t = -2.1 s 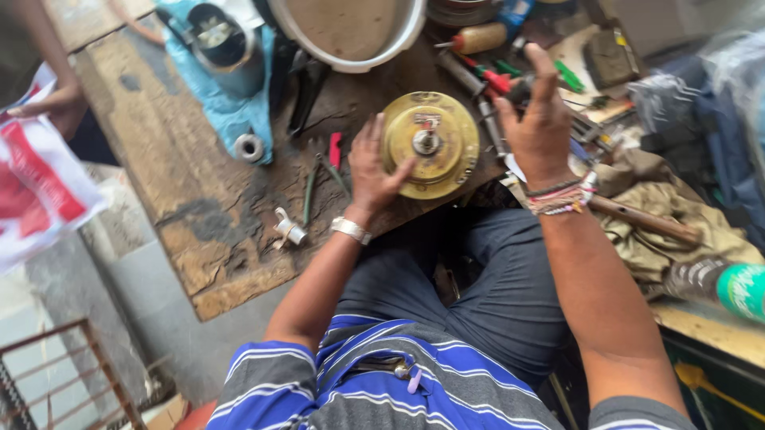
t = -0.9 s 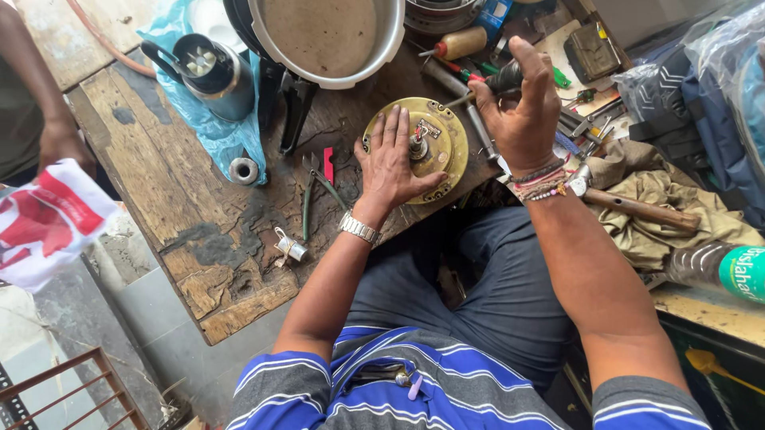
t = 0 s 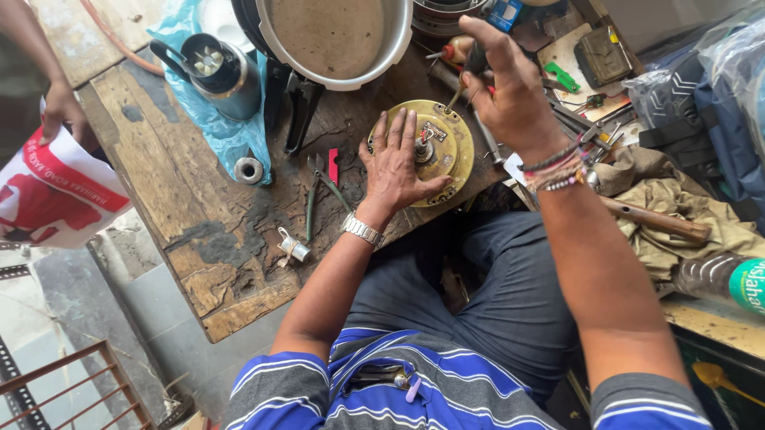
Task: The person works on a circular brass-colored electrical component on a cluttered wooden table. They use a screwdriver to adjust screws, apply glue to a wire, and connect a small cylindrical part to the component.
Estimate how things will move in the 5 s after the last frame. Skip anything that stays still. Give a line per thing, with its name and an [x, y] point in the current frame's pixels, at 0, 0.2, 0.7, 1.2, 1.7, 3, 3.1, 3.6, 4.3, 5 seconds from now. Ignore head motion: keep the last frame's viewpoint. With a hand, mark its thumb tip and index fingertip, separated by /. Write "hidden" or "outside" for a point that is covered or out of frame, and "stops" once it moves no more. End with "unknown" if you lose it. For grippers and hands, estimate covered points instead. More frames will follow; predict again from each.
black-handled screwdriver: [469, 73] [474, 71] [470, 73] [474, 75] [469, 71] [471, 72] [472, 68] [477, 69] [467, 70] [515, 77]
left hand: [448, 183]/[409, 112] [446, 182]/[407, 112] [454, 177]/[414, 108] [453, 179]/[413, 111] [444, 182]/[404, 113] [442, 186]/[402, 116] [442, 186]/[402, 115] [442, 187]/[402, 116] [444, 182]/[404, 113] [439, 180]/[394, 103]
right hand: [452, 77]/[467, 18] [454, 75]/[478, 10] [457, 75]/[470, 21] [449, 86]/[467, 23] [454, 77]/[468, 21] [444, 72]/[464, 16] [456, 79]/[454, 43] [473, 74]/[463, 42] [457, 69]/[466, 24] [501, 76]/[543, 24]

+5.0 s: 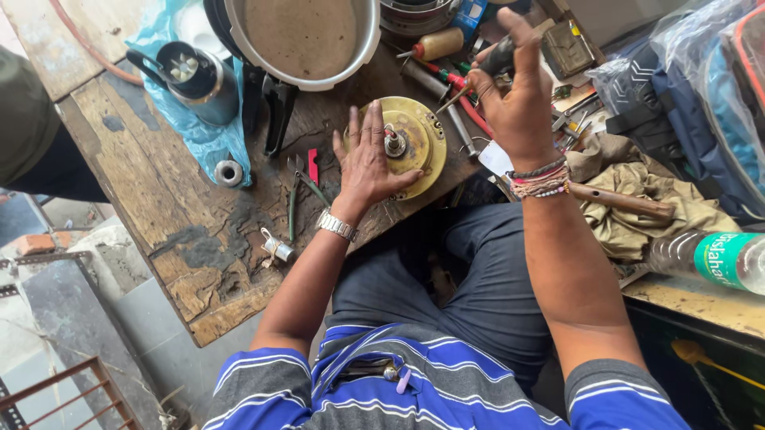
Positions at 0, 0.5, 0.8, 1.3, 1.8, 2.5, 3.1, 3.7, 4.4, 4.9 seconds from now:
black-handled screwdriver: [482, 72] [477, 81] [473, 85] [454, 83] [452, 73] [452, 72] [462, 76] [463, 79] [472, 80] [454, 72]
red and white printed bag: [2, 144] [2, 144] [2, 144] [2, 144] [2, 144] [2, 144] [2, 144] [130, 162] [333, 23] [311, 43]
left hand: [420, 177]/[372, 104] [427, 174]/[371, 112] [427, 175]/[372, 113] [425, 176]/[371, 112] [427, 176]/[372, 114] [429, 175]/[373, 113] [431, 175]/[377, 111] [175, 208]/[116, 188] [356, 35]/[353, 29] [416, 177]/[371, 106]
right hand: [469, 72]/[503, 19] [466, 88]/[482, 37] [464, 90]/[480, 42] [433, 94]/[453, 32] [434, 80]/[444, 26] [430, 80]/[445, 22] [449, 78]/[463, 25] [442, 78]/[471, 27] [457, 81]/[480, 29] [436, 77]/[453, 17]

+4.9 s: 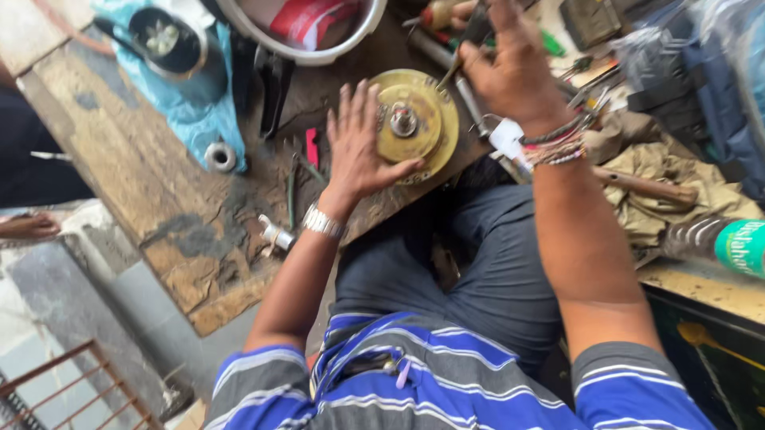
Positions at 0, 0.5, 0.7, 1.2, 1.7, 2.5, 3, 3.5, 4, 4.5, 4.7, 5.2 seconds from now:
black-handled screwdriver: [469, 43] [468, 31] [469, 31] [472, 31] [455, 33] [469, 30] [506, 75] [503, 77] [492, 69] [475, 56] [481, 51] [480, 48]
left hand: [420, 157]/[372, 79] [432, 147]/[403, 82] [432, 148]/[403, 84] [431, 148]/[400, 86] [432, 126]/[396, 81] [432, 124]/[391, 88] [432, 141]/[398, 82] [431, 140]/[396, 83] stops
right hand: [448, 49]/outside [453, 37]/outside [454, 36]/outside [463, 41]/outside [452, 18]/outside outside [550, 14]/[535, 29] [536, 20]/[523, 30] [509, 20]/[504, 13] [459, 55]/outside [456, 58]/outside [461, 53]/outside

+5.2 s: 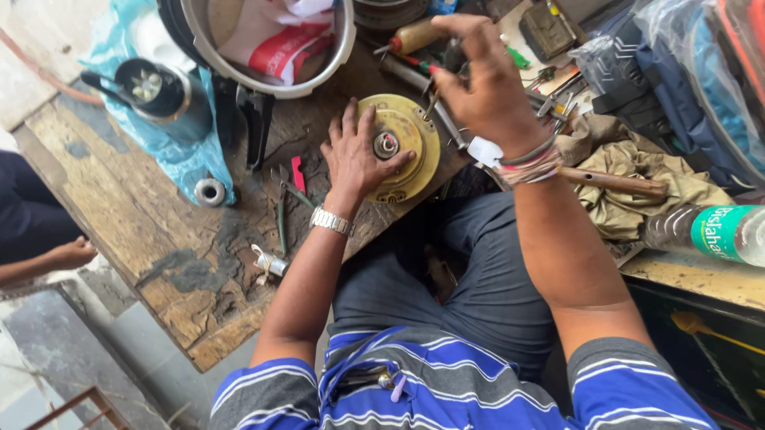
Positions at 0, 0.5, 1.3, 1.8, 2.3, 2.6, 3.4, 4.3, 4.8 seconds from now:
round brass-colored fan motor: [386, 148] [387, 147] [388, 148] [388, 148] [387, 148] [386, 148] [384, 148] [386, 148] [376, 162]
black-handled screwdriver: [447, 69] [450, 72] [442, 74] [450, 73] [456, 71] [449, 77] [452, 74] [438, 73] [434, 87]
left hand: [412, 157]/[372, 109] [414, 156]/[373, 107] [414, 156]/[373, 106] [414, 156]/[373, 108] [413, 156]/[372, 108] [412, 156]/[372, 109] [411, 156]/[370, 108] [403, 141]/[366, 110] [392, 154]/[364, 122]
right hand: [431, 74]/[446, 21] [432, 79]/[446, 22] [428, 82]/[433, 31] [432, 81]/[443, 21] [448, 80]/[456, 34] [437, 85]/[438, 39] [439, 81]/[440, 40] [439, 52]/[423, 45] [456, 35]/[439, 43]

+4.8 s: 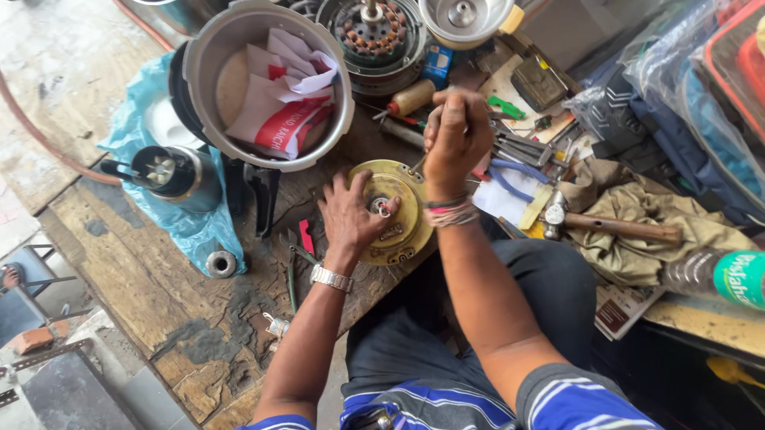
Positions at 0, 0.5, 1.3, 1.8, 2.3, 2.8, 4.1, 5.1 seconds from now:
black-handled screwdriver: [434, 146] [415, 134] [481, 147] [470, 144] [479, 151] [467, 171] [458, 169] [457, 162]
left hand: [397, 205]/[369, 175] [396, 199]/[369, 169] [394, 206]/[357, 171] [388, 196]/[373, 186] [411, 216]/[366, 158] [414, 211]/[361, 162] [417, 209]/[359, 164] [402, 196]/[370, 174]
right hand: [451, 99]/[434, 106] [403, 138]/[386, 141] [494, 95]/[482, 107] [456, 137]/[463, 124] [462, 155]/[485, 111] [451, 175]/[471, 131] [431, 178]/[455, 127] [486, 109]/[474, 117]

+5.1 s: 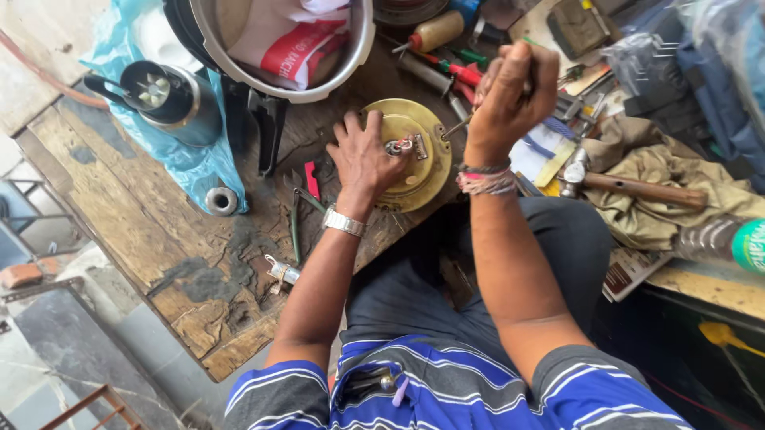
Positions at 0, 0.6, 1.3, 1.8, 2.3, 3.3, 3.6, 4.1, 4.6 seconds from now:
black-handled screwdriver: [480, 107] [489, 123] [486, 123] [482, 120] [486, 123] [490, 135] [484, 132] [481, 127] [466, 124]
left hand: [411, 146]/[379, 120] [414, 150]/[387, 99] [413, 146]/[391, 107] [415, 146]/[395, 109] [411, 150]/[392, 115] [400, 136]/[375, 105] stops
right hand: [521, 47]/[504, 57] [504, 77]/[489, 93] [492, 91]/[474, 101] [477, 107]/[462, 115] [515, 66]/[498, 79] [512, 91]/[498, 102] [507, 90]/[494, 100] [503, 84]/[475, 102] [469, 92]/[446, 110]

